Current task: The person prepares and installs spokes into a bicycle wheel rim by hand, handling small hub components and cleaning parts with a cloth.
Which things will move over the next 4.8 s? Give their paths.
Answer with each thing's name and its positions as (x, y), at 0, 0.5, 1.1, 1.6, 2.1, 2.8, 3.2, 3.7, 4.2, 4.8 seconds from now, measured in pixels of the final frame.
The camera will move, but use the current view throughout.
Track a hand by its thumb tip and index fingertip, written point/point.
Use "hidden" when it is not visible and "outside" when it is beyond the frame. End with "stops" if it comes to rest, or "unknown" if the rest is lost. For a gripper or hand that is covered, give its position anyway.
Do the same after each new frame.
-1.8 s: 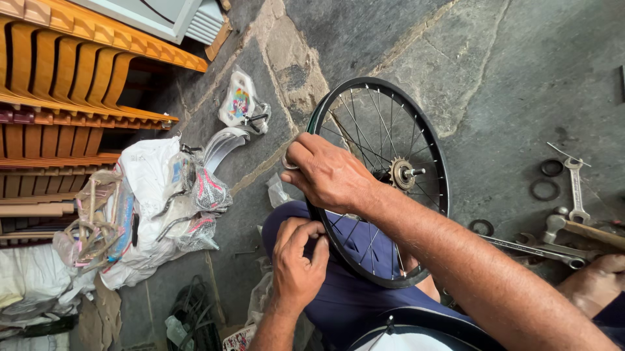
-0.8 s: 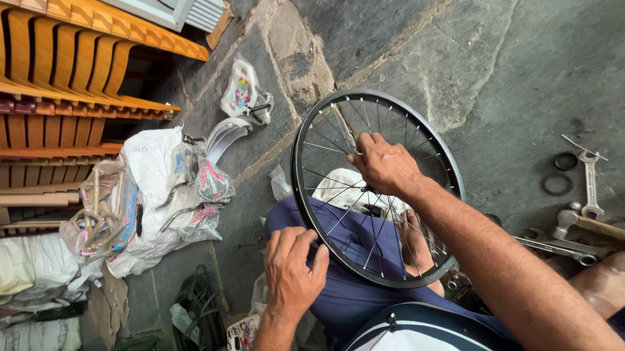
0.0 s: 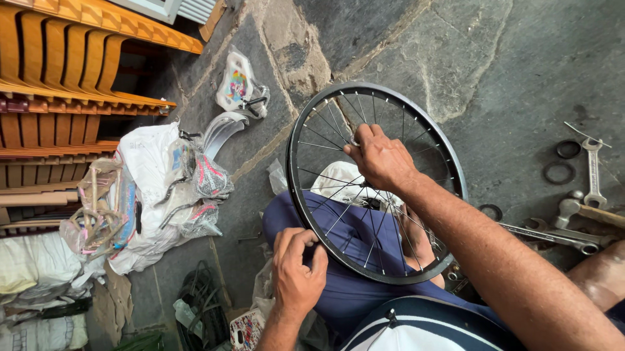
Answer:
black spoked bicycle wheel: (377, 183) (377, 185) (383, 187) (382, 191) (380, 227) (372, 217) (379, 203) (391, 184) (395, 175) (394, 176)
round silver spoke key: (353, 140) (356, 139) (364, 143) (363, 145) (327, 134) (319, 134) (305, 131) (350, 179) (342, 196) (343, 199)
left hand: (321, 245)/(316, 237) (324, 247)/(316, 239) (303, 217)/(298, 203) (307, 211)/(303, 204) (353, 251)/(360, 229) (349, 236)/(343, 226) (321, 211)/(308, 181) (322, 155)/(310, 115) (327, 137)/(323, 105) (328, 135)/(325, 101)
right hand: (346, 149)/(360, 141) (347, 149)/(362, 142) (355, 153)/(370, 145) (353, 155)/(368, 148) (321, 148)/(330, 141) (311, 147)/(322, 137) (297, 147)/(311, 133) (356, 202)/(354, 186) (346, 219)/(342, 201) (351, 218)/(346, 203)

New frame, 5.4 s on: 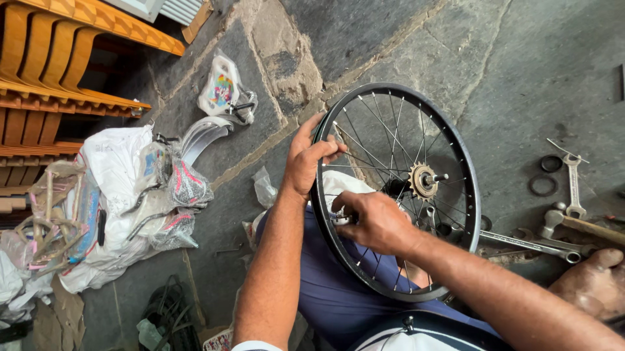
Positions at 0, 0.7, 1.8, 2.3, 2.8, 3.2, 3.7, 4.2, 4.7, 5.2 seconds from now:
round silver spoke key: (341, 215) (339, 217) (340, 217) (340, 218) (340, 217) (341, 214) (346, 228) (347, 218) stops
left hand: (330, 144)/(326, 114) (328, 143)/(324, 115) (330, 143)/(323, 114) (330, 143)/(324, 114) (330, 142)/(324, 115) (330, 141)/(325, 114) (345, 123)/(337, 95) (335, 156)/(331, 125) (336, 150)/(331, 122) (335, 149)/(331, 122)
right hand: (340, 231)/(339, 208) (344, 224)/(340, 219) (337, 232)/(340, 209) (341, 231)/(341, 215) (340, 229)/(336, 212) (339, 231)/(341, 207) (343, 239)/(343, 232) (350, 233)/(347, 219) (350, 231)/(346, 207) (346, 239)/(339, 218)

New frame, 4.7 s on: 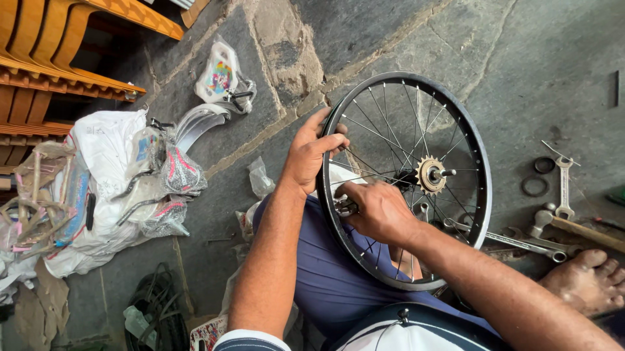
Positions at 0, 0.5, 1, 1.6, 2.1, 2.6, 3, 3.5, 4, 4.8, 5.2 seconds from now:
black spoked bicycle wheel: (404, 181) (403, 181) (406, 182) (405, 180) (403, 182) (402, 184) (416, 191) (417, 184) stops
round silver spoke key: (346, 207) (346, 204) (346, 206) (344, 202) (344, 205) (342, 209) (358, 188) (349, 206) (353, 209) (351, 206) (353, 212)
left hand: (339, 137)/(335, 110) (338, 136)/(334, 110) (340, 136)/(337, 110) (338, 136)/(333, 109) (337, 137)/(332, 111) (344, 118)/(339, 101) (355, 139)/(349, 110) (352, 133)/(341, 115) (352, 133)/(340, 114) (351, 132)/(340, 114) (359, 110)/(345, 93)
right hand: (349, 219)/(346, 195) (346, 224)/(340, 203) (354, 222)/(358, 203) (343, 220)/(336, 203) (348, 221)/(351, 203) (348, 229)/(346, 212) (362, 208)/(363, 193) (349, 211)/(346, 206) (358, 212)/(357, 213) (353, 215)/(347, 201) (349, 232)/(342, 203)

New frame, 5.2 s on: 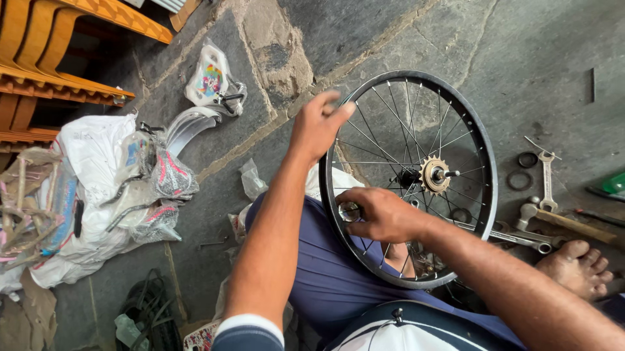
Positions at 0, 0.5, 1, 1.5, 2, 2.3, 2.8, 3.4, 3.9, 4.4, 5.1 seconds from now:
round silver spoke key: (350, 211) (366, 234) (341, 202) (343, 206) (340, 205) (342, 205) (342, 206) (342, 205) (338, 204) (339, 212) (342, 210)
left hand: (353, 110)/(338, 93) (345, 123)/(337, 108) (332, 125)/(329, 118) (332, 124)/(328, 118) (331, 125)/(327, 119) (331, 125)/(327, 119) (333, 124)/(329, 118) (333, 124)/(328, 117) (333, 125)/(328, 118) (348, 105)/(334, 98) (337, 135)/(327, 121)
right hand: (346, 231)/(338, 202) (368, 242)/(364, 233) (341, 208)/(340, 197) (345, 224)/(334, 197) (346, 217)/(345, 210) (346, 227)/(335, 198) (347, 220)/(347, 208) (346, 227)/(336, 198) (343, 214)/(336, 207) (340, 219)/(337, 211) (344, 212)/(345, 212)

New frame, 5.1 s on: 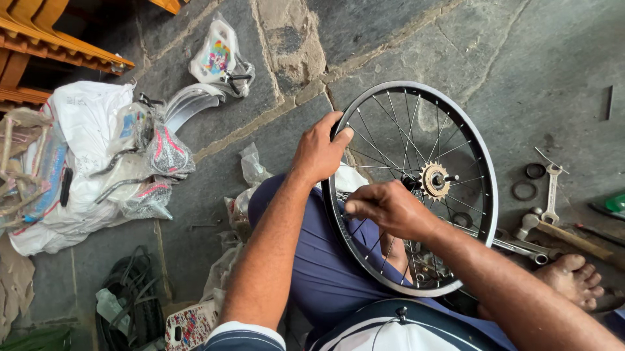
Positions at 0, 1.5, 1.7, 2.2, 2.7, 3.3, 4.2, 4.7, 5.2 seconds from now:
round silver spoke key: (349, 209) (350, 208) (352, 209) (352, 212) (351, 208) (350, 209) (350, 220) (365, 237) (346, 200)
left hand: (349, 131)/(339, 116) (351, 122)/(341, 108) (352, 123)/(343, 108) (353, 123)/(344, 108) (351, 124)/(342, 110) (350, 125)/(341, 110) (369, 107)/(363, 95) (348, 121)/(341, 112) (344, 118)/(341, 115)
right hand: (351, 211)/(352, 210) (358, 212)/(354, 210) (350, 222)/(354, 203) (353, 228)/(346, 200) (351, 217)/(346, 205) (349, 224)/(356, 202) (351, 226)/(353, 218) (367, 249)/(362, 240) (348, 214)/(348, 202)

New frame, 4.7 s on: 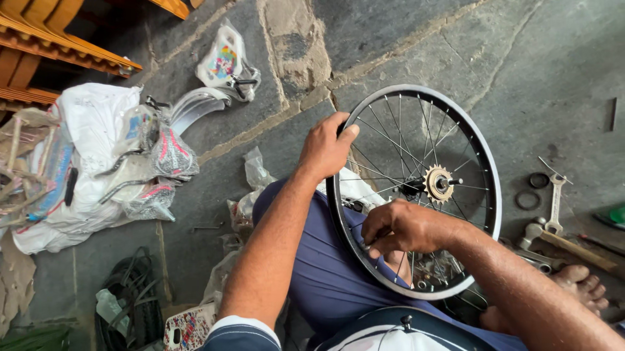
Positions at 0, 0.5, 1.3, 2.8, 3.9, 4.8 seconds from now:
round silver spoke key: (371, 244) (353, 206) (356, 211) (356, 208) (366, 215) (356, 207)
left hand: (356, 128)/(349, 119) (353, 124)/(349, 122) (356, 124)/(352, 121) (358, 123)/(353, 119) (362, 121)/(358, 107) (350, 126)/(348, 126)
right hand: (373, 256)/(368, 246) (355, 219)/(355, 208) (358, 223)/(366, 208) (361, 224)/(370, 207) (370, 225)/(365, 212) (354, 221)/(353, 201)

